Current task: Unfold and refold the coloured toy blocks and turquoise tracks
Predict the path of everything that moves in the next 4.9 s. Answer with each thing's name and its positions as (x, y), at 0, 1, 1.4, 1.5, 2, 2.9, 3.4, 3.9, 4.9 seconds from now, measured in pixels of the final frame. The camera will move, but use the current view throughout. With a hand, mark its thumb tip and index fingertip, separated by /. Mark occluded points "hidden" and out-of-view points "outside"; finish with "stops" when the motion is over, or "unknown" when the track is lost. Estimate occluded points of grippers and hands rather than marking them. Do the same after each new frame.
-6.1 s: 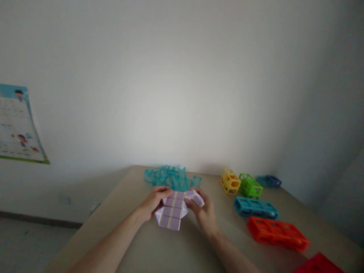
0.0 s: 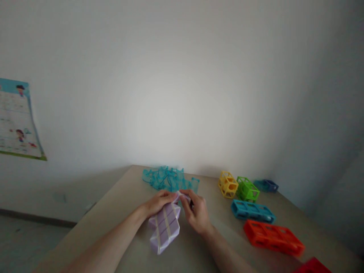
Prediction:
purple and white snake twist puzzle: (167, 224) (172, 205) (181, 196) (179, 187) (181, 186) (180, 191) (174, 208) (181, 210) (179, 206)
left hand: (177, 195)/(173, 205) (171, 182)/(172, 189) (175, 190)/(178, 191) (174, 187)/(176, 187) (178, 192)/(179, 189) (172, 195)/(175, 190) (181, 207)/(183, 215) (190, 204)/(189, 205) (181, 198)/(185, 202)
right hand: (182, 198)/(178, 193) (179, 199)/(176, 191) (191, 190)/(189, 186) (190, 190)/(188, 186) (182, 193)/(183, 192) (190, 191)/(189, 190) (183, 197)/(184, 185) (182, 196)/(183, 195) (192, 188)/(191, 187)

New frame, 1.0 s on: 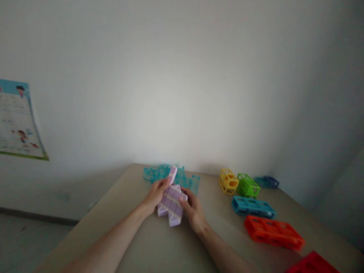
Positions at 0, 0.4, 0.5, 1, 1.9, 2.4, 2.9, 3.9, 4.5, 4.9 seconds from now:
purple and white snake twist puzzle: (172, 201) (181, 192) (179, 184) (182, 183) (180, 188) (175, 204) (182, 206) (180, 202) (181, 204) (176, 210)
left hand: (171, 179)/(173, 185) (176, 187)/(179, 188) (174, 184)/(177, 183) (178, 188)/(180, 186) (173, 191)/(176, 186) (182, 203)/(184, 211) (190, 200)/(190, 201) (181, 194)/(186, 198) (181, 200)/(189, 207) (185, 199)/(186, 211)
right hand: (180, 195)/(176, 188) (191, 186)/(189, 182) (190, 187)/(188, 182) (183, 189)/(183, 188) (191, 187)/(189, 186) (184, 193)/(184, 181) (183, 192)/(184, 191) (192, 184)/(191, 183) (193, 184)/(186, 189) (198, 181)/(187, 187)

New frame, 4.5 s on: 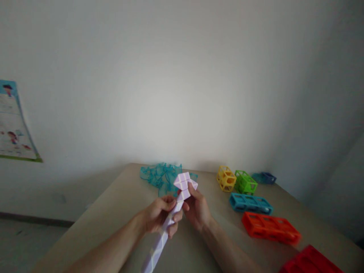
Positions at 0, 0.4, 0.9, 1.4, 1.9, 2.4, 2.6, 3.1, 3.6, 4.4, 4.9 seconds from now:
purple and white snake twist puzzle: (178, 203) (173, 210) (183, 219) (179, 209) (173, 208) (172, 210) (172, 211) (170, 217) (168, 215) (170, 219) (171, 220)
left hand: (177, 200)/(186, 206) (182, 198)/(183, 211) (192, 213)/(190, 228) (184, 194)/(181, 219) (177, 187)/(177, 196) (177, 187)/(177, 198) (179, 190)/(174, 199) (183, 198)/(176, 208) (182, 194)/(180, 209) (184, 197)/(183, 208) (185, 198)/(182, 205)
right hand: (189, 182)/(183, 188) (195, 179)/(184, 186) (197, 183)/(192, 184) (209, 176)/(197, 176) (181, 190)/(177, 192) (178, 195)/(176, 192) (180, 195)/(179, 197) (187, 194)/(186, 199) (186, 187)/(187, 199) (185, 186)/(185, 201) (179, 188)/(182, 197)

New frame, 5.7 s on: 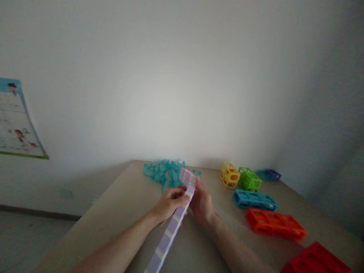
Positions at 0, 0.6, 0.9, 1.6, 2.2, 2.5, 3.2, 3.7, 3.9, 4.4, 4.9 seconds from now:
purple and white snake twist puzzle: (177, 216) (178, 213) (179, 214) (180, 213) (183, 220) (180, 221) (171, 219) (171, 221) (169, 221) (169, 218) (165, 221)
left hand: (191, 196)/(188, 200) (186, 189)/(189, 198) (184, 188)/(188, 197) (184, 192)/(193, 204) (193, 204)/(194, 209) (193, 203)/(194, 206) (187, 193)/(193, 205) (187, 194)/(186, 216) (185, 194)/(185, 211) (185, 190)/(192, 200) (184, 185)/(186, 199)
right hand: (198, 178)/(184, 187) (191, 181)/(188, 187) unknown

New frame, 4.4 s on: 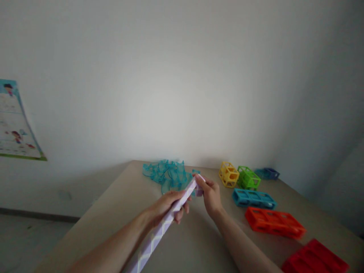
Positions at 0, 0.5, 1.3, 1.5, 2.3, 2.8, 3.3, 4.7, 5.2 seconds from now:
purple and white snake twist puzzle: (169, 218) (164, 221) (166, 221) (164, 221) (166, 217) (170, 220) (171, 212) (152, 171) (153, 175)
left hand: (185, 190)/(191, 200) (183, 185)/(185, 199) (182, 186)/(187, 200) (181, 185)/(186, 199) (182, 186)/(186, 201) (185, 190)/(192, 207) (184, 190)/(190, 201) (162, 171)/(162, 171) (167, 174)/(167, 173)
right hand: (197, 176)/(193, 180) (185, 183)/(185, 195) (193, 180)/(192, 178) unknown

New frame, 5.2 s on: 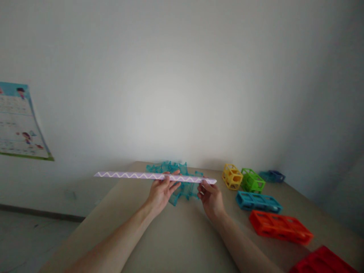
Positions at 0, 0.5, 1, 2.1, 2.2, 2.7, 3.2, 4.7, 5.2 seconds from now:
purple and white snake twist puzzle: (156, 177) (159, 177) (163, 176) (165, 176) (166, 175) (167, 174) (181, 155) (184, 161) (184, 163)
left hand: (171, 176)/(170, 174) (173, 177)/(172, 175) (171, 176)/(170, 176) (170, 177)/(167, 173) (170, 177)/(167, 172) (166, 172)/(167, 168) (166, 173)/(173, 177) (149, 170)/(164, 164) (149, 169)/(164, 164)
right hand: (203, 181)/(204, 178) (205, 179)/(207, 181) (206, 179)/(209, 179) (208, 180)/(211, 176) (208, 181)/(211, 176) (207, 179)/(206, 176) (208, 158)/(211, 162) (210, 162)/(209, 162) (209, 161)/(208, 161)

